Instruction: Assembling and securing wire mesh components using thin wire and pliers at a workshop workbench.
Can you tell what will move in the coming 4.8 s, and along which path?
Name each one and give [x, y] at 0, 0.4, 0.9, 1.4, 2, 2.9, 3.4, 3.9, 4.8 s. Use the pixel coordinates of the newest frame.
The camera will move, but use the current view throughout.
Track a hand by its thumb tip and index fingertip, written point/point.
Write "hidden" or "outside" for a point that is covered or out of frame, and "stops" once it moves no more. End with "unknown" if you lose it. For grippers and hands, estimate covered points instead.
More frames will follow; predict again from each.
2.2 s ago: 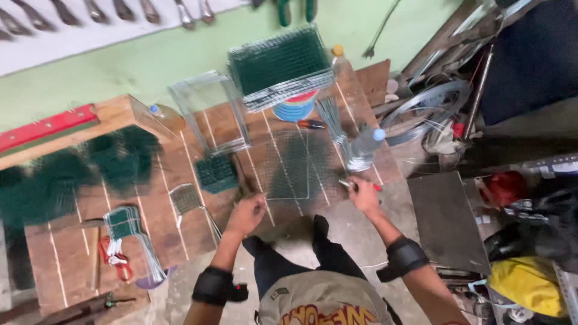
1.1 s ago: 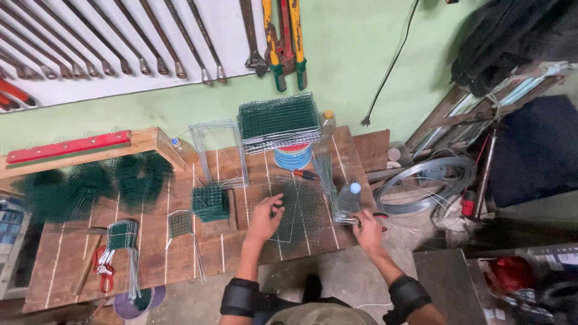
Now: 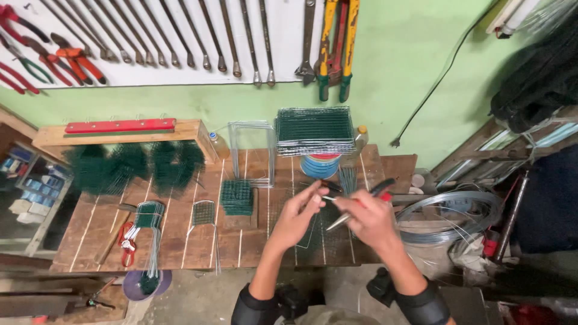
red-handled long-nose pliers: [361, 204] [300, 198] [262, 180] [255, 182] [259, 182] [273, 169] [283, 159] [282, 176] [270, 176]
long bent silver wire: [329, 199] [266, 187] [164, 165] [159, 159] [163, 157] [173, 152] [173, 136] [200, 145] [235, 145]
small green wire mesh square: hidden hidden hidden hidden hidden hidden [268, 158] [281, 157] [237, 163]
left hand: [318, 198]/[319, 181] [267, 195]/[264, 169] [174, 182]/[168, 161] [167, 176]/[162, 155] [171, 173]/[167, 153] [180, 170]/[176, 148] [185, 158]/[182, 135] [200, 164]/[199, 142] [207, 164]/[222, 149]
right hand: [345, 211]/[338, 199] [293, 199]/[282, 195] [246, 198]/[249, 174] [241, 202]/[244, 170] [247, 198]/[250, 167] unknown

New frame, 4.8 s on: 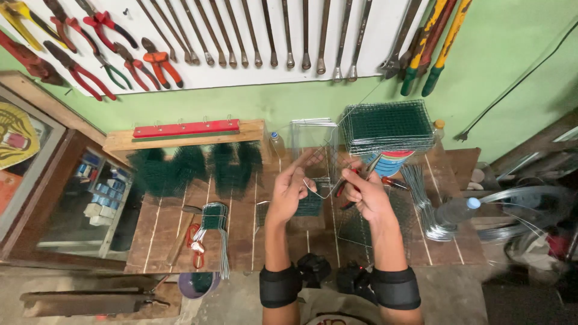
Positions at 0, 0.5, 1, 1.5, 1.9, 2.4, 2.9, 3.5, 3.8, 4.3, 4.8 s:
red-handled long-nose pliers: [358, 177] [361, 176] [364, 175] [361, 177] [363, 179] [365, 184] [374, 184] [408, 178] [424, 179] [435, 176] [440, 176]
long bent silver wire: [323, 146] [324, 147] [326, 146] [323, 147] [311, 145] [319, 147] [324, 147] [363, 141] [381, 142] [394, 146] [397, 146]
small green wire mesh square: [325, 164] [323, 166] [320, 166] [317, 166] [308, 165] [313, 168] [318, 171] [355, 170] [372, 174] [385, 180] [388, 178]
left hand: [301, 167]/[310, 150] [312, 167]/[303, 140] [334, 180]/[326, 152] [332, 183]/[319, 154] [322, 182]/[306, 151] [329, 186]/[314, 153] [336, 188]/[318, 153] [373, 188]/[353, 150] [392, 193]/[369, 154] [406, 199]/[383, 159] [410, 198]/[386, 159]
right hand: [347, 172]/[351, 168] [347, 169]/[351, 169] [347, 170]/[349, 164] [343, 174]/[347, 166] [348, 172]/[342, 163] [353, 175]/[348, 173] [361, 176]/[357, 176] [393, 177]/[389, 168] [408, 179]/[405, 172] [415, 180]/[419, 175] [420, 175]/[421, 175]

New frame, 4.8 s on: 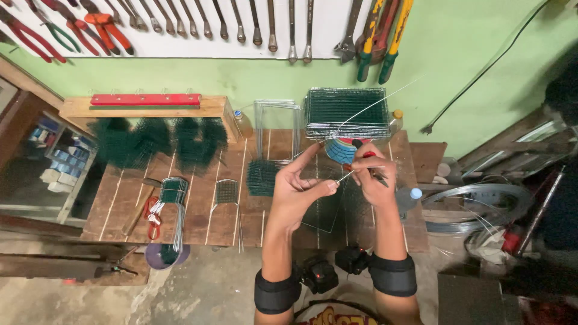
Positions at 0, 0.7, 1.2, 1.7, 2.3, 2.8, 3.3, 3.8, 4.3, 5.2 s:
red-handled long-nose pliers: [372, 167] [379, 164] [390, 164] [375, 163] [327, 160] [313, 155] [304, 155] [309, 158] [307, 156] [309, 144]
long bent silver wire: [331, 134] [343, 131] [356, 129] [325, 127] [287, 127] [275, 120] [268, 121] stops
small green wire mesh square: [316, 165] [328, 159] [340, 157] [320, 156] [288, 152] [273, 146] [264, 147] [263, 147] stops
left hand: [331, 185]/[318, 147] [341, 178]/[328, 143] [353, 175]/[342, 140] [336, 173]/[318, 133] [300, 169]/[282, 138] [284, 163]/[268, 132] [276, 164]/[261, 135] [273, 165]/[262, 131] [269, 164]/[257, 129] [270, 166]/[263, 129]
right hand: [355, 165]/[355, 165] [365, 163]/[360, 162] [374, 160]/[373, 161] [365, 164]/[365, 157] [319, 161]/[321, 157] [308, 156]/[309, 151] [297, 155]/[299, 148] [301, 158]/[305, 155] [299, 159]/[300, 157] [296, 160]/[301, 145]

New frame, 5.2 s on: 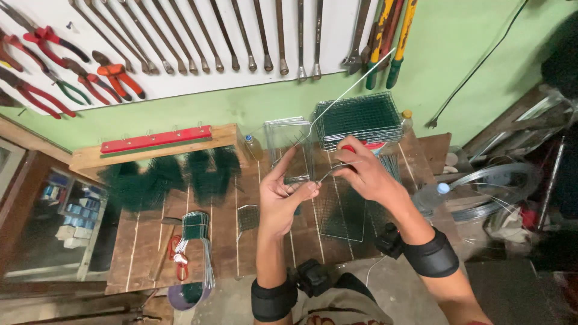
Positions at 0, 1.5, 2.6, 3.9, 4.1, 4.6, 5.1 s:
red-handled long-nose pliers: [345, 159] [344, 177] [337, 179] [351, 184] [353, 184] [354, 178] [352, 174]
long bent silver wire: [301, 140] [307, 164] [303, 168] [315, 160] [317, 159] [327, 157] [326, 158]
small green wire mesh square: [297, 165] [305, 179] [301, 186] [307, 193] [309, 193] [316, 188] [315, 189]
left hand: [312, 186]/[294, 151] [313, 186]/[299, 179] [314, 190]/[296, 183] [320, 216]/[301, 175] [322, 216]/[307, 174] [326, 211]/[314, 168] [327, 210]/[316, 168]
right hand: [334, 176]/[337, 161] [339, 176]/[336, 171] [332, 177]/[334, 178] [349, 208]/[344, 186] [355, 216]/[351, 188] [360, 213]/[350, 180] [357, 206]/[352, 176]

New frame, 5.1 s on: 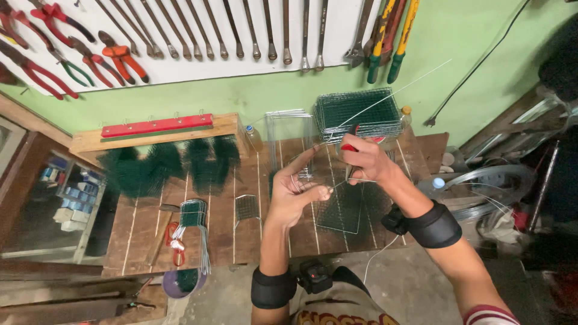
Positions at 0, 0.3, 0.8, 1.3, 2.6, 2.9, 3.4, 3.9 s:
red-handled long-nose pliers: [350, 157] [348, 152] [356, 153] [372, 125] [405, 148] [409, 145] [415, 145] [420, 146]
long bent silver wire: [325, 140] [307, 133] [314, 134] [329, 171] [344, 148] [349, 148] [353, 151] [357, 156]
small green wire mesh square: [313, 169] [305, 159] [315, 158] [317, 159] [355, 148] [357, 147] [362, 150] [365, 155]
left hand: [324, 189]/[315, 149] [319, 178]/[300, 143] [332, 167]/[312, 140] [322, 158]/[316, 141] [363, 152]/[348, 141] [367, 152]/[345, 136] [374, 156]/[353, 142] [377, 160]/[354, 146]
right hand: [353, 187]/[349, 160] [342, 175]/[342, 141] [345, 152]/[346, 148] [357, 130]/[361, 132] [397, 135]/[393, 134] [402, 133]/[399, 132] [409, 134]/[408, 132] [412, 136]/[412, 134]

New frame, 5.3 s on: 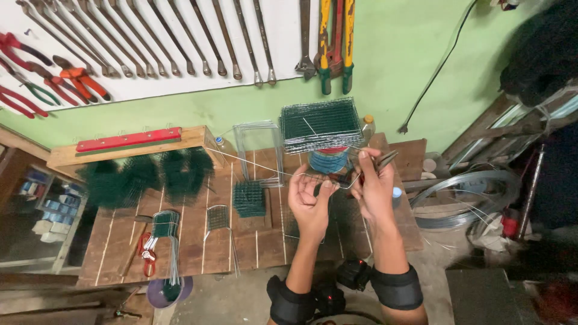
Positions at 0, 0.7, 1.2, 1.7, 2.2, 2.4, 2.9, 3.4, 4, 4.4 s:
red-handled long-nose pliers: [372, 169] [374, 168] [373, 168] [358, 182] [358, 181] [371, 168] [362, 162] [334, 159] [326, 167] [331, 159]
long bent silver wire: [309, 177] [309, 181] [307, 184] [294, 184] [293, 186] [299, 185] [292, 182] [269, 180] [265, 174] [270, 172]
small green wire mesh square: [320, 175] [322, 175] [319, 178] [306, 177] [306, 174] [312, 173] [304, 176] [279, 173] [275, 166] [281, 169]
left hand: [329, 182]/[309, 163] [332, 182]/[320, 175] [332, 183]/[320, 182] [313, 179]/[300, 177] [315, 180]/[301, 181] [322, 182]/[311, 179] [316, 180]/[305, 175] [289, 179]/[276, 175] [283, 173]/[271, 169] [290, 174]/[278, 171]
right hand: [364, 154]/[360, 153] [365, 155]/[363, 156] [364, 156]/[363, 155] [336, 184]/[337, 173] [337, 182]/[339, 164] [352, 165]/[356, 147] [355, 152]/[350, 147] [319, 155]/[314, 145] [312, 157]/[311, 144] [324, 148]/[320, 147]

